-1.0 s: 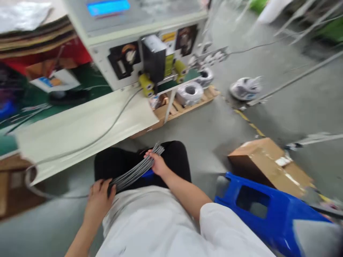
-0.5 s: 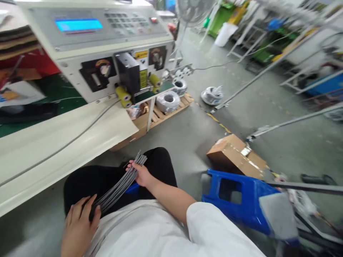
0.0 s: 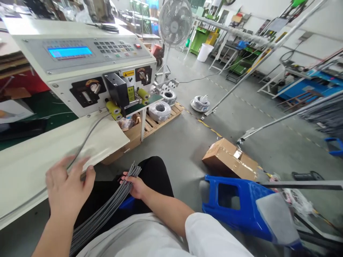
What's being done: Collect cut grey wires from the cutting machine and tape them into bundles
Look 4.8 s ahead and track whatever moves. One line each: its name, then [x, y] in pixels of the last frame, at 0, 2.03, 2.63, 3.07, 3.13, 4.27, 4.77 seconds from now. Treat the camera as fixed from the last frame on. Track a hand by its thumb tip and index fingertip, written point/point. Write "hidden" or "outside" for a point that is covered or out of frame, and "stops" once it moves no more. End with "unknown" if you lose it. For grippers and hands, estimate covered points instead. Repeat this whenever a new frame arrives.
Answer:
single cut grey wire: hidden [57, 160] [24, 182] [46, 191] [45, 193] outside hidden
left hand: [91, 165]/[86, 152] [84, 235]/[84, 219] [77, 163]/[67, 149] [78, 161]/[63, 148] [79, 164]/[65, 150] [93, 224]/[94, 222] [67, 244]/[70, 223]

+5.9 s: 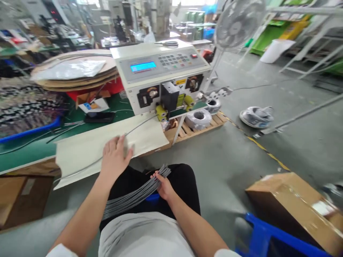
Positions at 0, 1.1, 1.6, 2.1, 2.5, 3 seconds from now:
bundle of cut grey wires: [135, 196] [143, 193] [142, 194] [147, 191] [150, 190] [131, 203]
single cut grey wire: [105, 156] [77, 196] hidden hidden hidden hidden
left hand: [131, 149]/[123, 135] [135, 199]/[136, 195] unknown

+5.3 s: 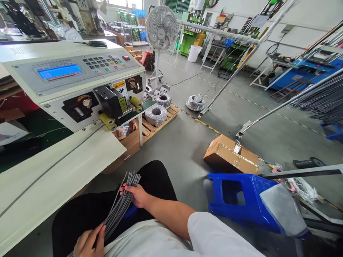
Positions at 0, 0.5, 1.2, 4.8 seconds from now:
bundle of cut grey wires: [117, 212] [108, 224] [104, 224] hidden
single cut grey wire: [54, 166] [54, 166] [54, 199] hidden
right hand: [125, 190]/[124, 187] [122, 191]/[121, 187] [122, 190]/[122, 189] [262, 145]/[257, 147]

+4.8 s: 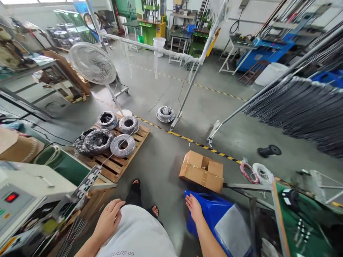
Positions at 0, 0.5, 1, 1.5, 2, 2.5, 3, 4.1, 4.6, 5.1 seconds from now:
long grey supply cable: [147, 114] [172, 90] [172, 94] [182, 107] [190, 103] [194, 102] [199, 107] [199, 115] hidden hidden
left hand: [118, 213]/[125, 205] [158, 96]/[159, 95] [169, 88]/[168, 91] [160, 109]/[160, 112] [163, 90]/[163, 92] [178, 78]/[180, 80] [173, 89]/[174, 90] [157, 121]/[158, 122] [169, 93]/[168, 90] [180, 75]/[180, 73]
right hand: [191, 197]/[190, 196] [196, 163]/[195, 169] [198, 106]/[198, 108] [188, 61]/[188, 62] [177, 76]/[176, 78] [178, 87]/[177, 88] [178, 88]/[181, 88] [176, 85]/[177, 86] unknown

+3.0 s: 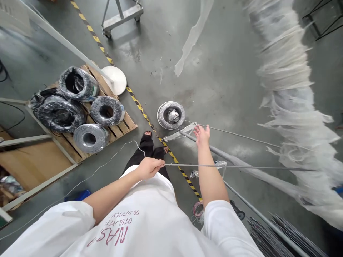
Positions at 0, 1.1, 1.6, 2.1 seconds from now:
long grey supply cable: [206, 166] [186, 168] hidden hidden
left hand: [161, 167]/[164, 166] [120, 167]/[122, 167] [165, 140]/[170, 128] [207, 151]/[215, 139]
right hand: [199, 127]/[208, 125] [204, 113]/[205, 113] unknown

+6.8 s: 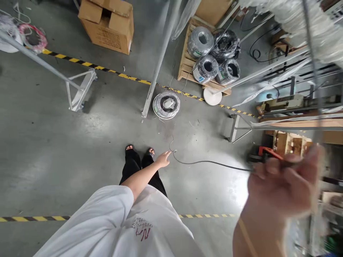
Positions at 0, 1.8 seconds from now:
left hand: [171, 162]/[171, 156] [151, 153]/[149, 151]

